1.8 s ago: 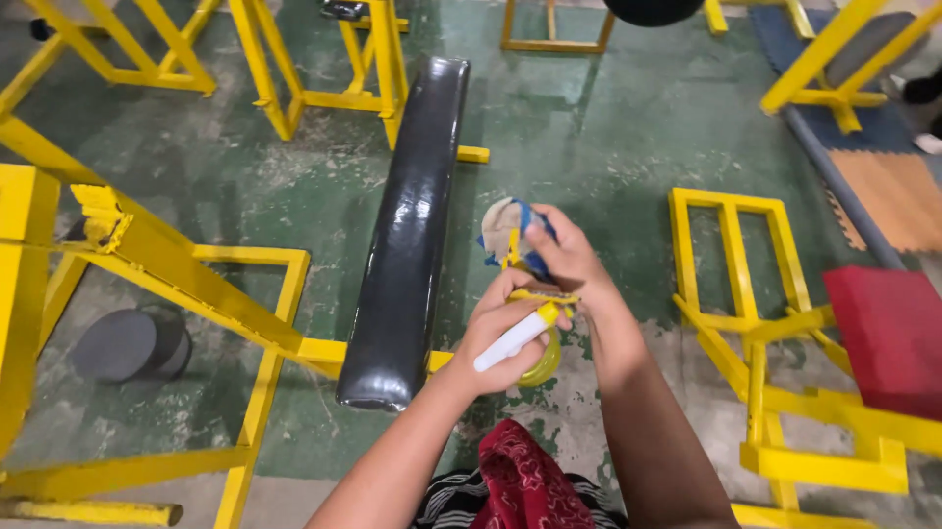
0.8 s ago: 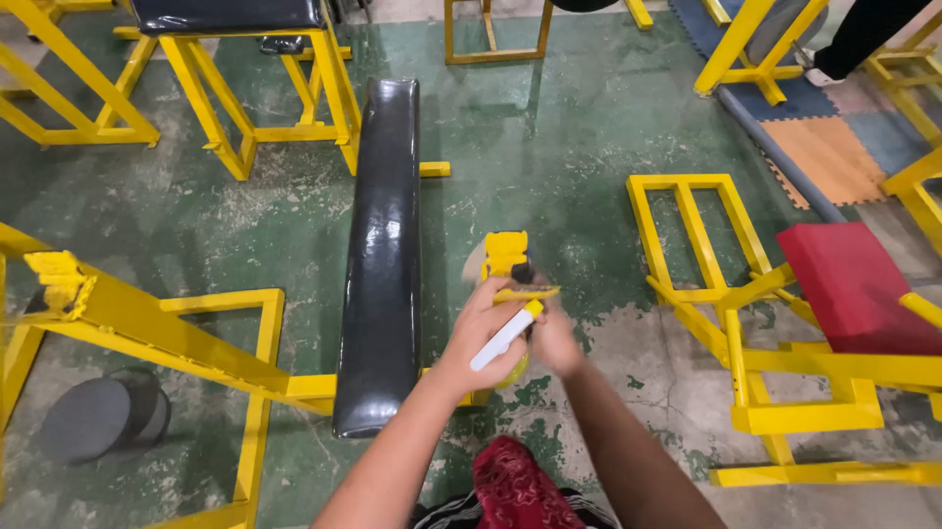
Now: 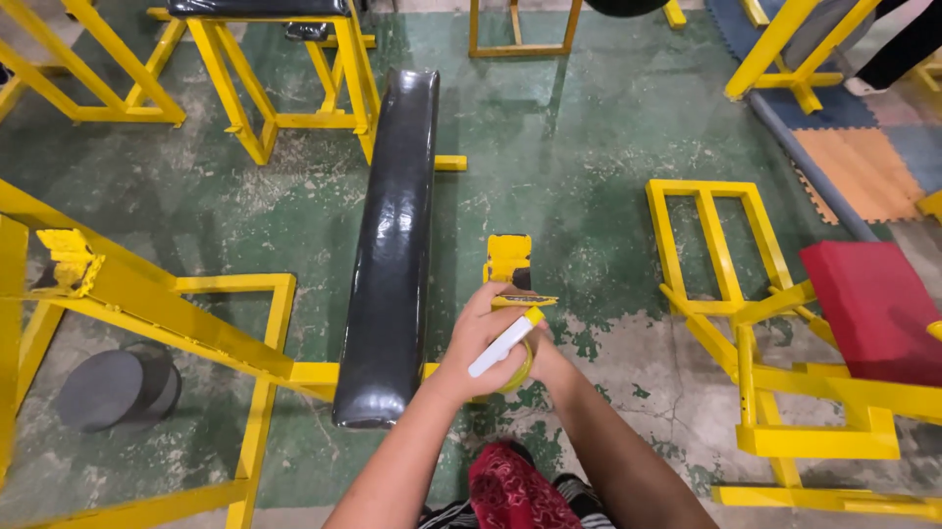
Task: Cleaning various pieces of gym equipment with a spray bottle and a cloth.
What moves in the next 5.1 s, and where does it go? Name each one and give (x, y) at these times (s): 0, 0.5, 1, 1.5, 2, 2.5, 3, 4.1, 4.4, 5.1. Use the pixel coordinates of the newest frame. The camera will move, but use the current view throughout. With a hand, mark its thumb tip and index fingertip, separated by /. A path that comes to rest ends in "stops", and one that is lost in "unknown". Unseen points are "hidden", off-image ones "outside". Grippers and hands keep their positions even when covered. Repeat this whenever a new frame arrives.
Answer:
yellow spray bottle with white trigger head: (508, 353) (500, 347) (497, 353) (490, 346) (493, 345) (476, 363) (491, 347) (501, 361) (502, 375) (494, 363)
blue and grey cleaning cloth: (529, 305) (539, 327) hidden hidden hidden (531, 348) (583, 276) (561, 241) (523, 288) (516, 262)
left hand: (519, 345)/(541, 322) (515, 340)/(532, 308) (510, 353)/(524, 324) (506, 346)/(522, 319) (499, 350)/(523, 327) (497, 353)/(515, 330) (497, 357)/(522, 333) (520, 344)/(528, 315) (537, 344)/(534, 305) (526, 334)/(512, 286)
right hand: (495, 323)/(487, 319) (544, 308)/(525, 306) (517, 312)/(499, 304) (506, 316)/(486, 301) (495, 322)/(476, 309) (529, 325)/(508, 313) (595, 288)/(582, 249) (578, 284)/(542, 280) (472, 294)/(488, 268) (464, 309)/(474, 285)

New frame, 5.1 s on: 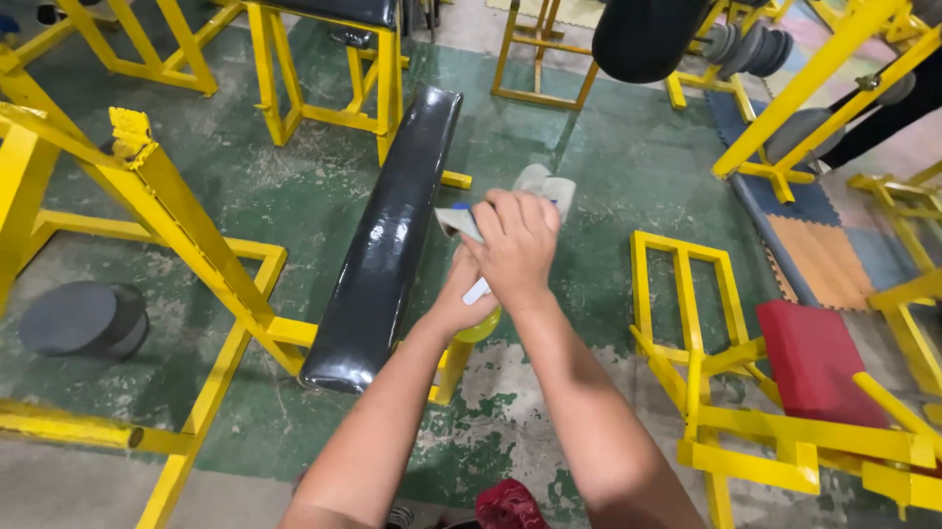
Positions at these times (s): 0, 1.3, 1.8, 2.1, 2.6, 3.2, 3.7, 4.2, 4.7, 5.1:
yellow spray bottle with white trigger head: (477, 306) (355, 311) (296, 326) (303, 333) (337, 373) (345, 403) (340, 405) (343, 402) (316, 396) (289, 395)
blue and grey cleaning cloth: (515, 203) (474, 225) (472, 303) (491, 231) (464, 322) (474, 324) (462, 354) (423, 354) (393, 345) (355, 317)
left hand: (509, 284)/(504, 242) (378, 307)/(395, 295) (322, 313)/(334, 300) (322, 315)/(329, 302) (348, 356)/(354, 340) (350, 394)/(350, 374) (348, 396)/(347, 379) (351, 396)/(350, 380) (326, 391)/(327, 375) (298, 390)/(300, 374)
right hand: (464, 238)/(478, 213) (463, 266)/(458, 229) (445, 335)/(458, 325) (461, 282)/(475, 256) (447, 356)/(457, 332) (459, 344)/(449, 323) (456, 367)/(451, 353) (411, 373)/(415, 347) (380, 363)/(387, 340) (342, 341)/(337, 316)

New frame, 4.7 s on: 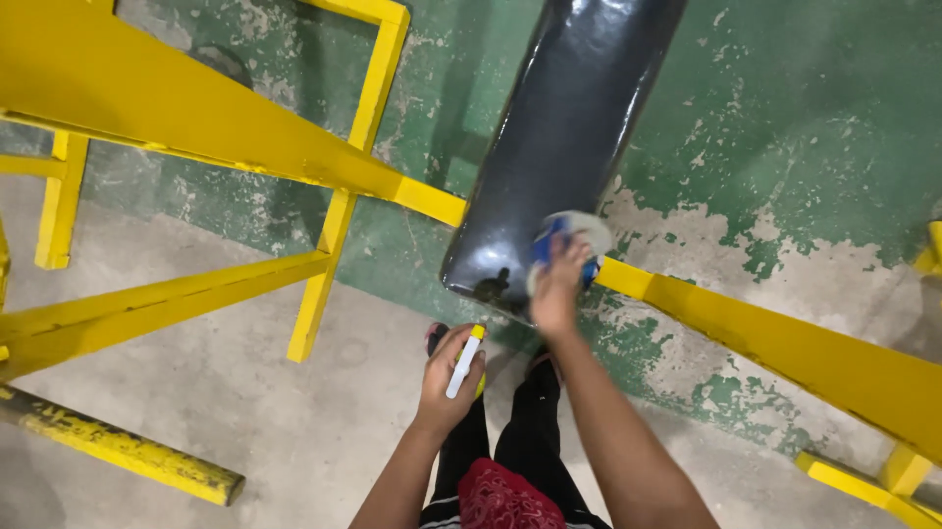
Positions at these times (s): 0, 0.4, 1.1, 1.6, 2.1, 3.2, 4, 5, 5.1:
yellow spray bottle with white trigger head: (467, 366) (429, 354) (393, 349) (427, 358) (497, 365) (7, 526) hidden hidden hidden
blue and grey cleaning cloth: (570, 248) (519, 197) (445, 212) (574, 216) (550, 305) (248, 212) outside outside outside
left hand: (480, 359)/(482, 333) (442, 346)/(444, 321) (405, 342)/(406, 318) (442, 351)/(445, 324) (505, 372)/(517, 337) (24, 502)/(4, 464) unknown
right hand: (546, 271)/(562, 240) (497, 233)/(492, 192) (439, 242)/(423, 216) (550, 265)/(535, 215) (569, 310)/(559, 298) (289, 253)/(275, 167) outside outside outside

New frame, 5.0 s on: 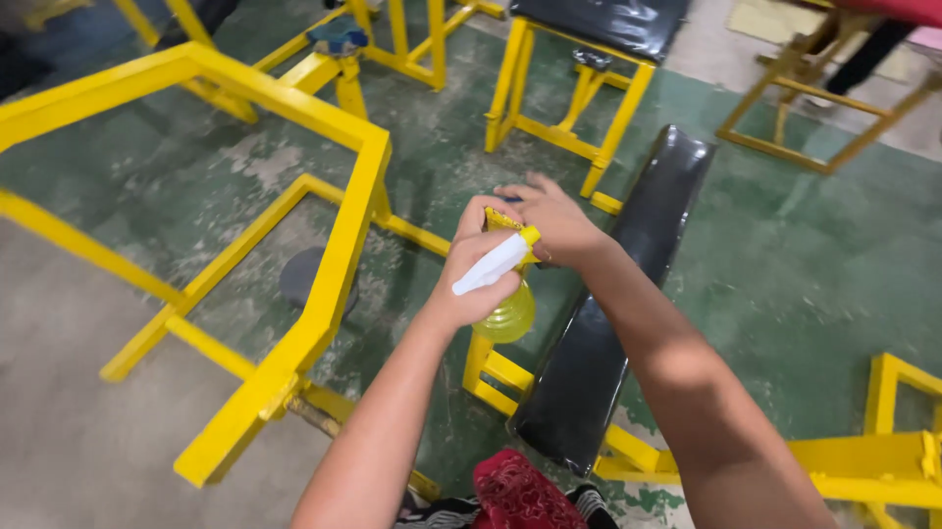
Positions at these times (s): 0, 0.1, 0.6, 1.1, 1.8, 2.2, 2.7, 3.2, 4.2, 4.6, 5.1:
yellow spray bottle with white trigger head: (499, 288) (502, 285) (505, 288) (512, 291) (490, 291) (490, 293) (469, 356) (454, 365) (421, 402) (408, 409) (408, 404)
blue and grey cleaning cloth: (511, 198) (512, 197) (516, 192) (563, 277) (552, 260) (555, 301) (520, 295) (520, 303) (482, 313) (437, 303) (490, 303)
left hand: (509, 274)/(533, 250) (511, 276)/(537, 253) (520, 271)/(538, 245) (527, 269)/(548, 243) (513, 276)/(533, 258) (504, 282)/(529, 264) (482, 348)/(499, 326) (466, 361)/(476, 333) (435, 388)/(422, 368) (418, 398)/(405, 385) (420, 395)/(405, 387)
right hand: (531, 248)/(498, 235) (516, 236)/(493, 225) (513, 231)/(508, 220) (580, 236)/(559, 255) (574, 246)/(539, 240) (587, 279)/(557, 265) (527, 284)/(499, 278) (536, 284)/(524, 276) (505, 305)/(483, 310) (468, 324)/(455, 312) (486, 335)/(478, 317)

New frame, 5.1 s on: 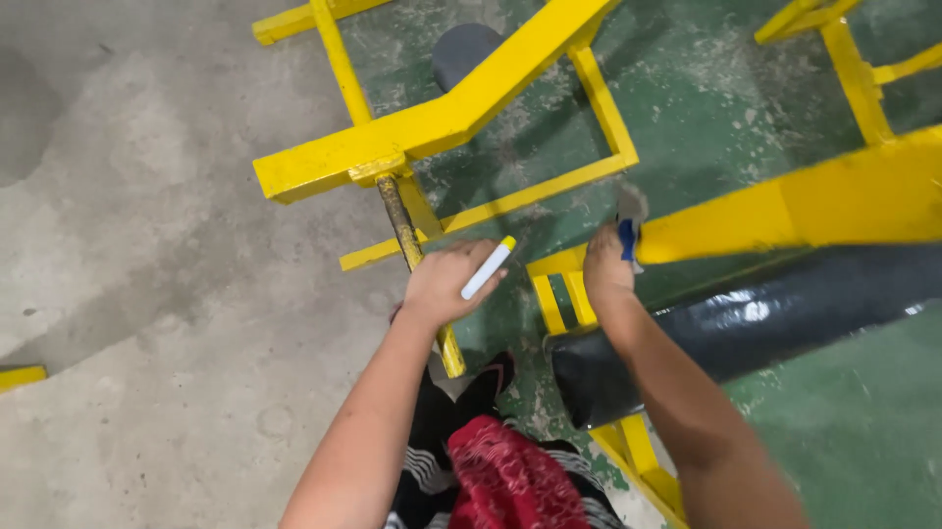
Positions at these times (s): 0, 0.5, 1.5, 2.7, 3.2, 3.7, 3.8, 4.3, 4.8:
yellow spray bottle with white trigger head: (486, 272) (490, 277) (501, 308) (503, 292) (518, 230) (526, 241) (524, 239) (513, 247) (519, 250)
blue and grey cleaning cloth: (630, 225) (574, 256) (580, 292) (574, 250) (607, 249) (558, 252) (571, 257) (572, 257) (575, 236)
left hand: (504, 274)/(495, 253) (501, 274)/(490, 255) (510, 311)/(513, 281) (500, 298)/(503, 264) (525, 243)/(536, 212) (516, 254)/(531, 215) (517, 253)/(533, 211) (504, 263)/(524, 219) (526, 255)/(530, 236)
right hand: (598, 252)/(604, 229) (571, 279)/(565, 261) (560, 309)/(584, 279) (551, 278)/(555, 259) (568, 273)/(566, 248) (551, 283)/(551, 268) (553, 281)/(555, 267) (553, 267)/(559, 260) (568, 276)/(563, 250)

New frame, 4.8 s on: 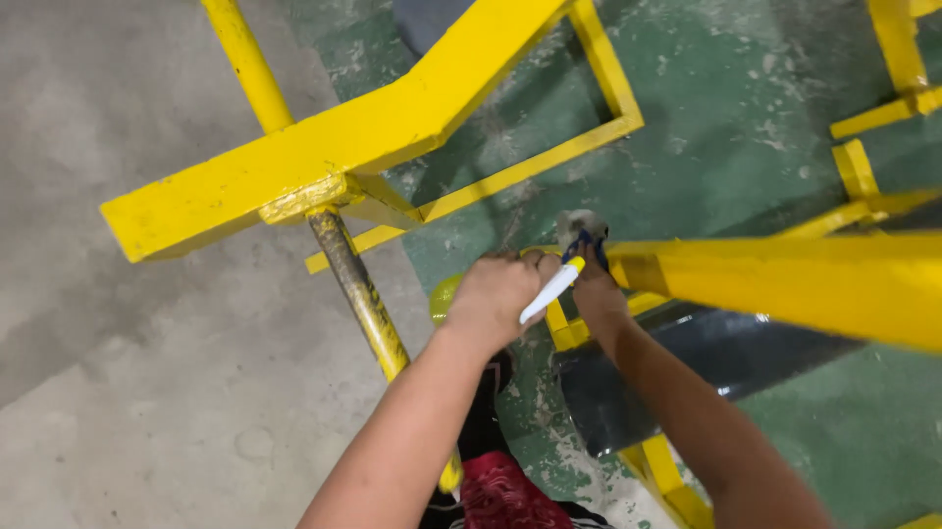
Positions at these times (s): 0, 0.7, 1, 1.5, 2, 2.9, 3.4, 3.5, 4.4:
yellow spray bottle with white trigger head: (527, 294) (427, 485) outside outside (332, 464) (359, 393) (363, 392) (359, 382) (166, 314)
blue and grey cleaning cloth: (584, 238) (580, 313) (384, 336) (352, 232) (385, 351) (272, 125) (166, 195) (176, 178) (390, 118)
left hand: (537, 301)/(541, 275) (467, 460)/(460, 407) outside/(245, 505) outside (343, 443)/(313, 406) (393, 349)/(337, 334) (395, 347)/(340, 330) (397, 342)/(341, 326) (188, 331)/(164, 278)
right hand: (578, 287)/(571, 255) (576, 374)/(572, 340) (404, 391)/(379, 340) (375, 302)/(338, 243) (390, 374)/(377, 323) (264, 208)/(223, 144) (189, 242)/(120, 200) (220, 235)/(155, 194) (316, 146)/(356, 95)

